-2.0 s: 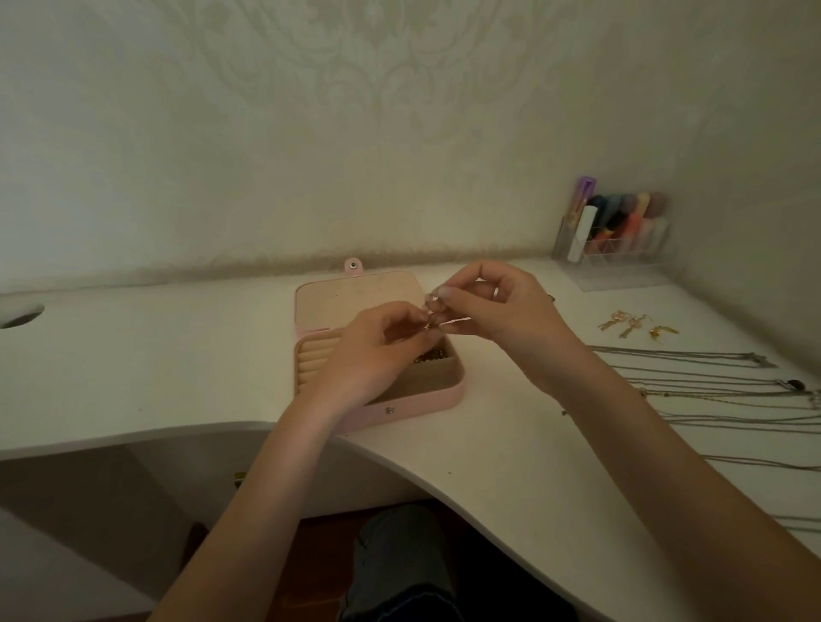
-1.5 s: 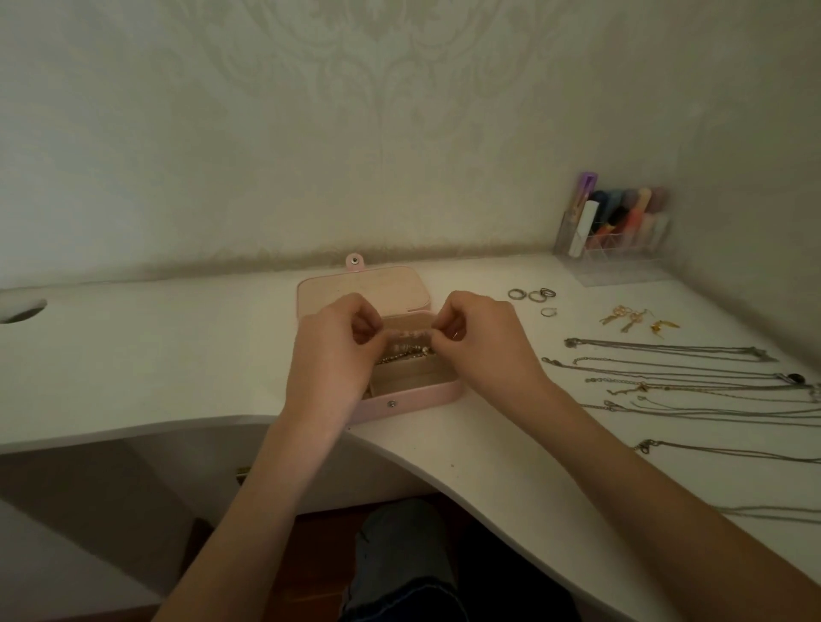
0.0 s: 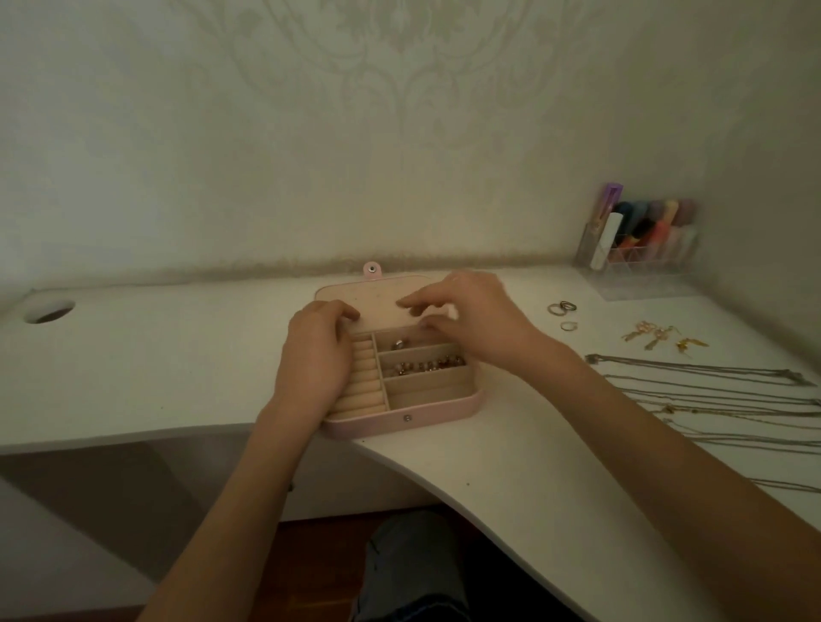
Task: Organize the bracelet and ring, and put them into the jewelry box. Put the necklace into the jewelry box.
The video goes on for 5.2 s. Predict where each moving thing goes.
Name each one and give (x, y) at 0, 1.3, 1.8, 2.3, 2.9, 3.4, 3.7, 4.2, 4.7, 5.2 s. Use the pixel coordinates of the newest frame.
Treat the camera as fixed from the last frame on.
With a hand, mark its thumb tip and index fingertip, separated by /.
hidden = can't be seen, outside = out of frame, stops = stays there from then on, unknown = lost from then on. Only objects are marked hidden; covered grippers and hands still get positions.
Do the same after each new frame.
silver pendant necklace: (699, 369) (699, 369) (699, 369) (699, 369) (699, 369) (699, 369) (699, 369) (699, 369) (715, 364) (761, 358)
left hand: (334, 325)/(350, 314) (358, 322)/(339, 298) (357, 321)/(340, 298) (357, 320)/(342, 296) (357, 320)/(342, 298) (358, 323)/(344, 301) (367, 321)/(350, 301) (441, 301)/(425, 282) (440, 299)/(427, 281) (451, 284)/(446, 253)
right hand: (416, 316)/(395, 295) (478, 265)/(469, 250) (545, 306)/(543, 298) (435, 306)/(417, 288) (566, 317)/(551, 308) (442, 315)/(429, 298) (473, 297)/(466, 286) (812, 357)/(778, 344) (780, 375)/(776, 373) (777, 310)/(779, 290)

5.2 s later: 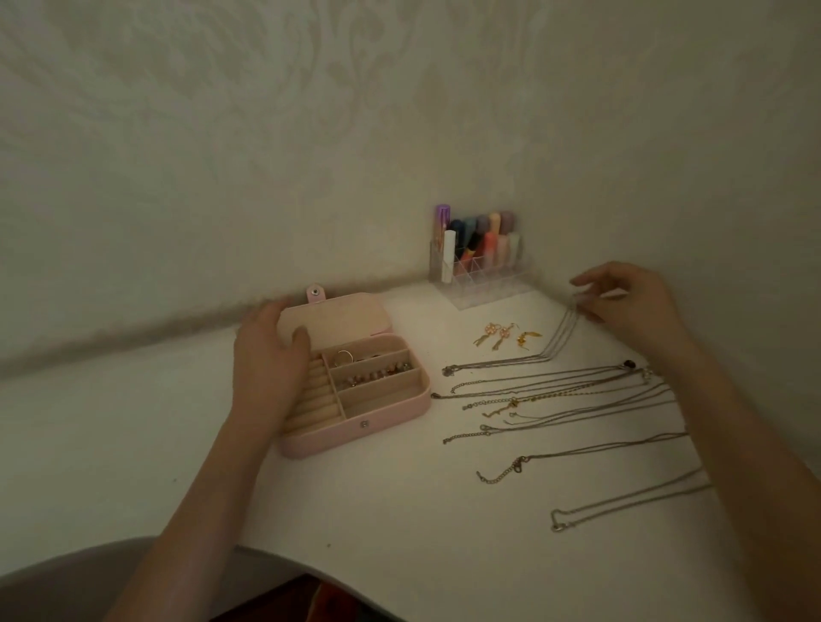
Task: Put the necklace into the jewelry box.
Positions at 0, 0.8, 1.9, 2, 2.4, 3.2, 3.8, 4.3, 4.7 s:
silver pendant necklace: (541, 355) (407, 288) (394, 368) (393, 377) (395, 395) (389, 401) stops
necklace with black pendant: (545, 376) (545, 376) (545, 376) (545, 376) (545, 376) (545, 376) (540, 376) (449, 313) (391, 298)
left hand: (298, 328)/(289, 296) (365, 355)/(378, 354) (371, 387)/(379, 384) (367, 390)/(381, 389) (367, 389)/(380, 386) (384, 384)/(402, 384) (387, 378)/(402, 374) (442, 324)/(440, 298) (362, 356)/(368, 354)
right hand: (576, 298)/(573, 282) (449, 212)/(447, 193) (406, 339)/(400, 328) (405, 353)/(404, 342) (411, 369)/(404, 363) (453, 331)/(449, 313) (617, 354)/(623, 344) (470, 245)/(465, 242) (448, 210)/(449, 207)

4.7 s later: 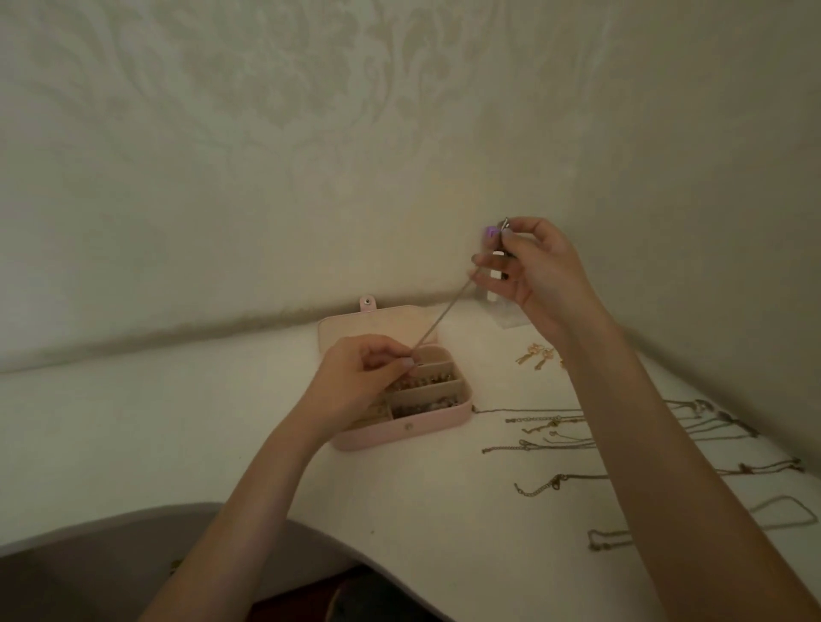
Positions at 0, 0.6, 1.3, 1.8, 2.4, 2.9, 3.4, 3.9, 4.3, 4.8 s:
necklace with black pendant: (448, 308) (440, 302) (417, 322) (433, 365) (439, 403) hidden hidden hidden hidden hidden
gold chain necklace: (562, 422) (562, 422) (562, 422) (562, 422) (562, 422) (562, 422) (562, 422) (562, 422) (651, 417) (654, 410)
left hand: (410, 362)/(417, 360) (411, 352)/(409, 359) (412, 362)/(407, 321) (410, 376)/(414, 375) (411, 383)/(434, 370) (441, 395)/(471, 403) (439, 380)/(465, 381) (540, 411)/(556, 411) (531, 410)/(545, 410) (519, 412)/(535, 425)
right hand: (500, 232)/(502, 229) (464, 227)/(464, 225) (426, 281)/(423, 279) (456, 356)/(463, 357) (501, 358)/(501, 359) (510, 361)/(501, 362) (675, 374)/(648, 360) (694, 398)/(672, 390) (697, 386)/(670, 379) (678, 362)/(661, 350)

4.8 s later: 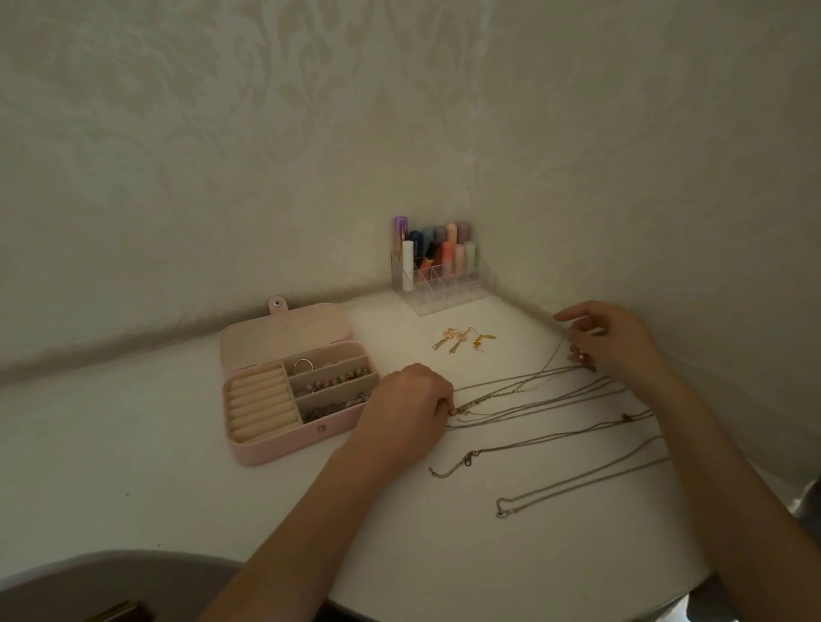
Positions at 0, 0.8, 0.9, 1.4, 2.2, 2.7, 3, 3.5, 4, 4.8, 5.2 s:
gold chain necklace: (522, 381) (429, 317) (399, 317) (363, 300) (333, 321) (347, 391) (356, 399) stops
thin silver chain necklace: (513, 378) (513, 378) (513, 378) (513, 378) (513, 378) (513, 378) (513, 378) (513, 378) (535, 365) (515, 357) (520, 356)
left hand: (433, 397)/(450, 407) (378, 354)/(396, 351) (350, 351)/(364, 350) (328, 363)/(330, 361) (327, 358)/(324, 349) (314, 396)/(331, 394) (312, 391)/(333, 390) (457, 391)/(486, 386) (482, 387)/(505, 380) (476, 393)/(500, 381) (476, 395)/(501, 384)
right hand: (571, 330)/(556, 322) (467, 280)/(460, 267) (451, 275)/(445, 262) (383, 241)/(376, 225) (352, 294)/(341, 278) (362, 371)/(356, 355) (365, 372)/(357, 361) (592, 334)/(573, 329) (596, 357)/(574, 350) (555, 337)/(549, 318) (575, 326)/(568, 320)

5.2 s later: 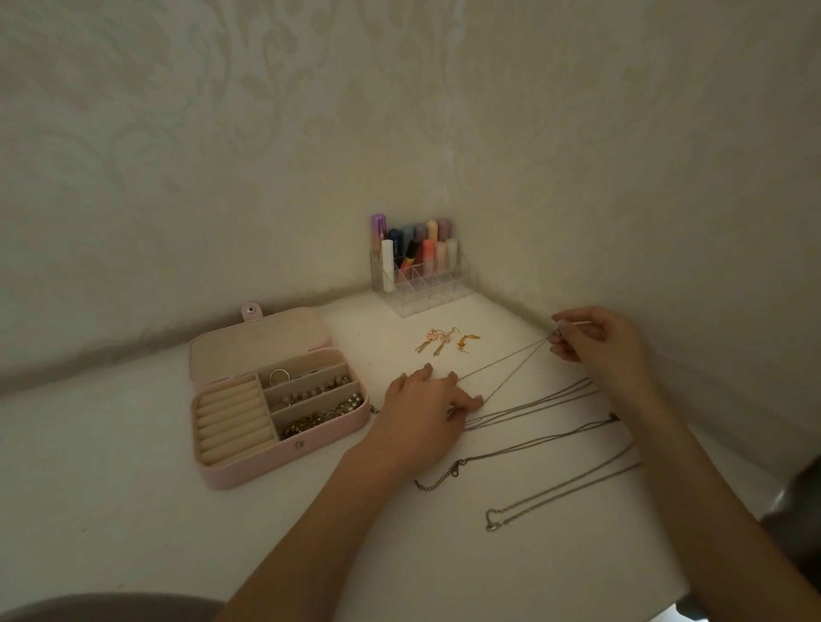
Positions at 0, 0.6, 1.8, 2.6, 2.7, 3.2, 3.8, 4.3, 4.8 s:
thin silver chain necklace: (507, 367) (505, 381) (373, 299) (367, 327) (367, 328) (361, 361) (325, 382) (321, 413) (330, 412)
left hand: (463, 400)/(487, 386) (477, 391)/(485, 374) (307, 329)/(315, 332) (297, 319)/(311, 323) (298, 322)/(311, 325) (287, 403)/(331, 396) (290, 406)/(291, 399) (298, 421)/(310, 423) (312, 397)/(329, 400)
right hand: (561, 324)/(553, 319) (547, 306)/(546, 299) (448, 234)/(454, 230) (430, 262)/(434, 257) (430, 263)/(434, 258) (385, 281)/(387, 275) (331, 346)/(340, 344) (338, 398)/(337, 394) (348, 372)/(351, 365)

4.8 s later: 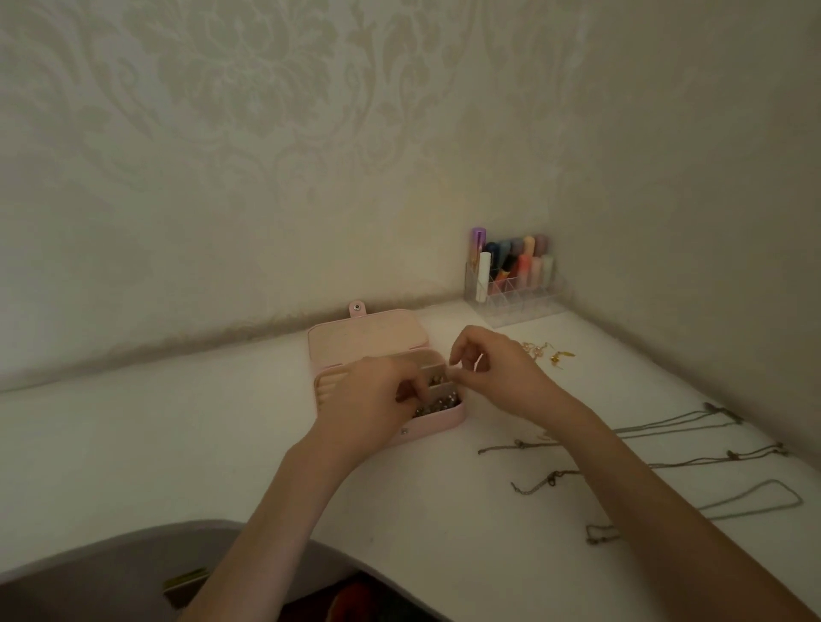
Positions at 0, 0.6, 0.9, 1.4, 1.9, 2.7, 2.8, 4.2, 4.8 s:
necklace with blue bead: (648, 425) (648, 425) (651, 425) (635, 401) (595, 395) (569, 394) (557, 391) (600, 345) (501, 359)
left hand: (418, 390)/(432, 394) (606, 418)/(626, 427) (594, 410)/(620, 421) (594, 373)/(600, 361) (579, 347)/(587, 346) (568, 349)/(561, 336) (566, 352)/(561, 337) (542, 366)/(545, 368) (426, 368)/(435, 370)
right hand: (448, 372)/(453, 365) (732, 416)/(716, 403) (722, 406)/(712, 399) (642, 349)/(648, 359) (579, 347)/(579, 352) (565, 328)/(562, 339) (569, 326)/(564, 335) (660, 317)/(675, 308) (577, 338)/(580, 332)

